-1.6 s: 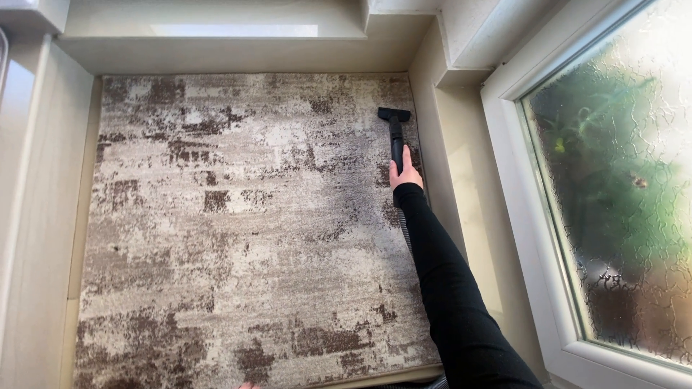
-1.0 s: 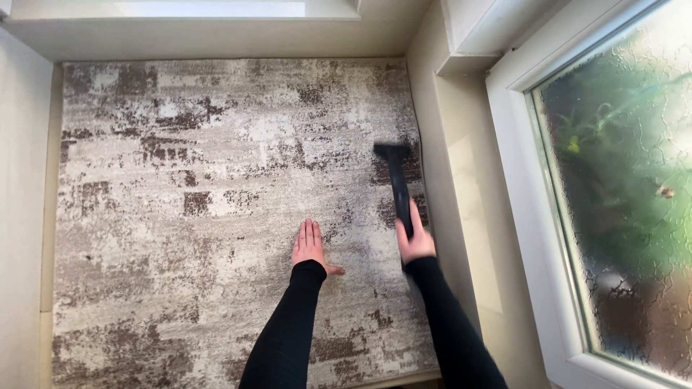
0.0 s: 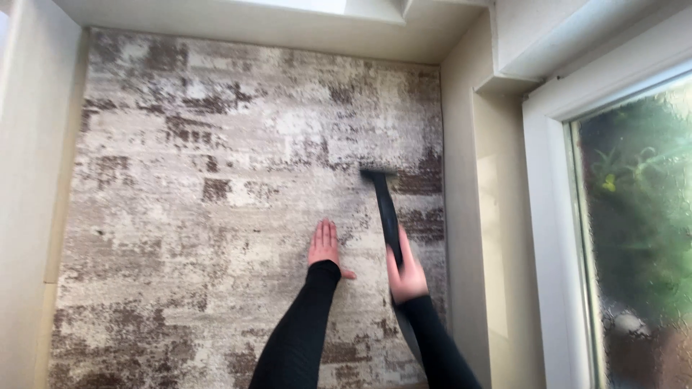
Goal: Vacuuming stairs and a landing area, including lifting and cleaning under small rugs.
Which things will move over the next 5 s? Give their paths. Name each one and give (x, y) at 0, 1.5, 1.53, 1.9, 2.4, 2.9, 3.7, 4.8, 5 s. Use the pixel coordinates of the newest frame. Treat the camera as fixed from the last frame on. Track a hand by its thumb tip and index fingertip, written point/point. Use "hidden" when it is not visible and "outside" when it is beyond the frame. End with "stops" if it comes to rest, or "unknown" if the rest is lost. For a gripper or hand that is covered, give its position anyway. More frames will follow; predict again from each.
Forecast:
black vacuum handle with nozzle and grey hose: (388, 218) (307, 94) (307, 93) (288, 276) (280, 95) (275, 257) (178, 272) (96, 84) (105, 112)
left hand: (352, 279)/(330, 224) (232, 301)/(154, 282) (233, 301)/(155, 282) (239, 302)/(161, 283) (240, 304)/(171, 283) (239, 306)/(172, 284) (243, 303)/(169, 282) (238, 301)/(172, 280) (234, 305)/(174, 279)
right hand: (380, 247)/(394, 221) (303, 123)/(320, 94) (301, 120)/(318, 90) (301, 320)/(307, 274) (277, 125)/(287, 80) (287, 310)/(290, 255) (209, 321)/(197, 270) (104, 116)/(102, 63) (117, 146)/(106, 92)

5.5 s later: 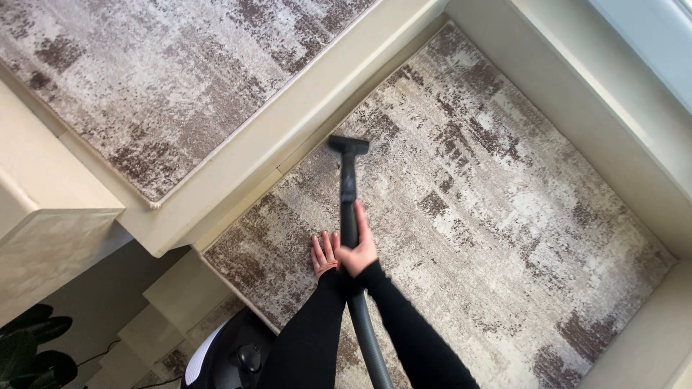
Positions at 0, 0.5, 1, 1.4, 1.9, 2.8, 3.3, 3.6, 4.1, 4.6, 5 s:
black vacuum handle with nozzle and grey hose: (348, 200) (421, 249) (393, 260) (480, 302) (434, 349) (471, 300) (463, 381) (479, 373) (472, 362) (433, 332) (432, 325)
black and white canister vacuum cleaner: (229, 357) (229, 357) (229, 357) (229, 357) (229, 357) (229, 357) (229, 357) (229, 357) outside outside outside
left hand: (349, 251)/(337, 229) (363, 292)/(332, 233) (360, 293)/(328, 234) (357, 292)/(326, 232) (358, 289)/(329, 230) (356, 288)/(329, 233) (181, 289)/(184, 267) unknown
right hand: (345, 243)/(367, 196) (415, 315)/(437, 258) (396, 302)/(405, 272) (466, 355)/(486, 326) (426, 387)/(440, 358) (443, 318)/(490, 311) outside outside outside/(472, 385) (395, 368)/(416, 360) (395, 360)/(417, 358)

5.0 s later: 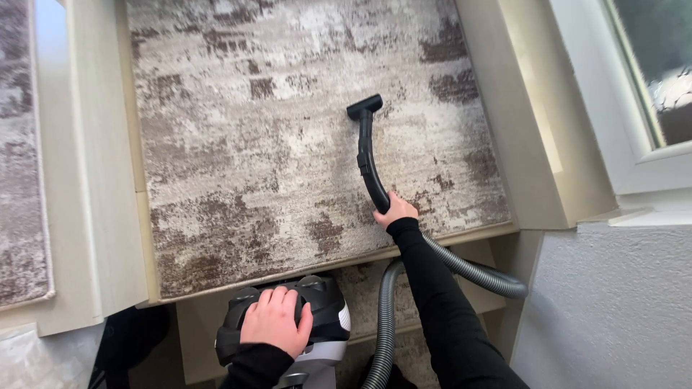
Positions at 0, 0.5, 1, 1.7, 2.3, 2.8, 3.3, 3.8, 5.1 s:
black vacuum handle with nozzle and grey hose: (367, 164) (371, 167) (366, 168) (395, 166) (463, 275) (449, 134) (456, 283) (602, 205) (460, 219)
black and white canister vacuum cleaner: (287, 330) (362, 330) stops
left hand: (307, 306)/(294, 304) (267, 252)/(236, 238) (268, 250)/(235, 235) (358, 207)/(358, 179) (365, 234)/(351, 179) (360, 231)/(347, 175) (362, 231)/(348, 175) (358, 237)/(346, 179) (356, 228)/(349, 176)
right hand: (373, 211)/(387, 194) (378, 217)/(393, 207) (373, 216)/(386, 206) (393, 197)/(406, 172) (486, 310)/(479, 275) (445, 167)/(466, 130) (468, 341)/(473, 292) (589, 294)/(636, 249) (458, 284)/(479, 246)

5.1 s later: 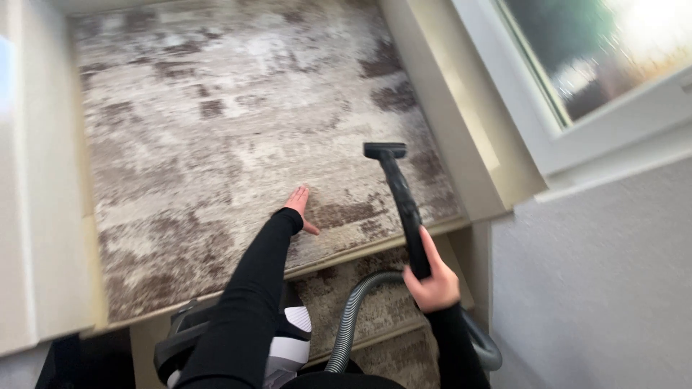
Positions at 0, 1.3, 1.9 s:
black vacuum handle with nozzle and grey hose: (404, 205) (292, 164) (318, 277)
left hand: (320, 235)/(309, 187) (238, 280)/(205, 230) (241, 280)/(208, 229)
right hand: (410, 269)/(424, 229) (334, 250)/(330, 182) (367, 315)/(333, 274)

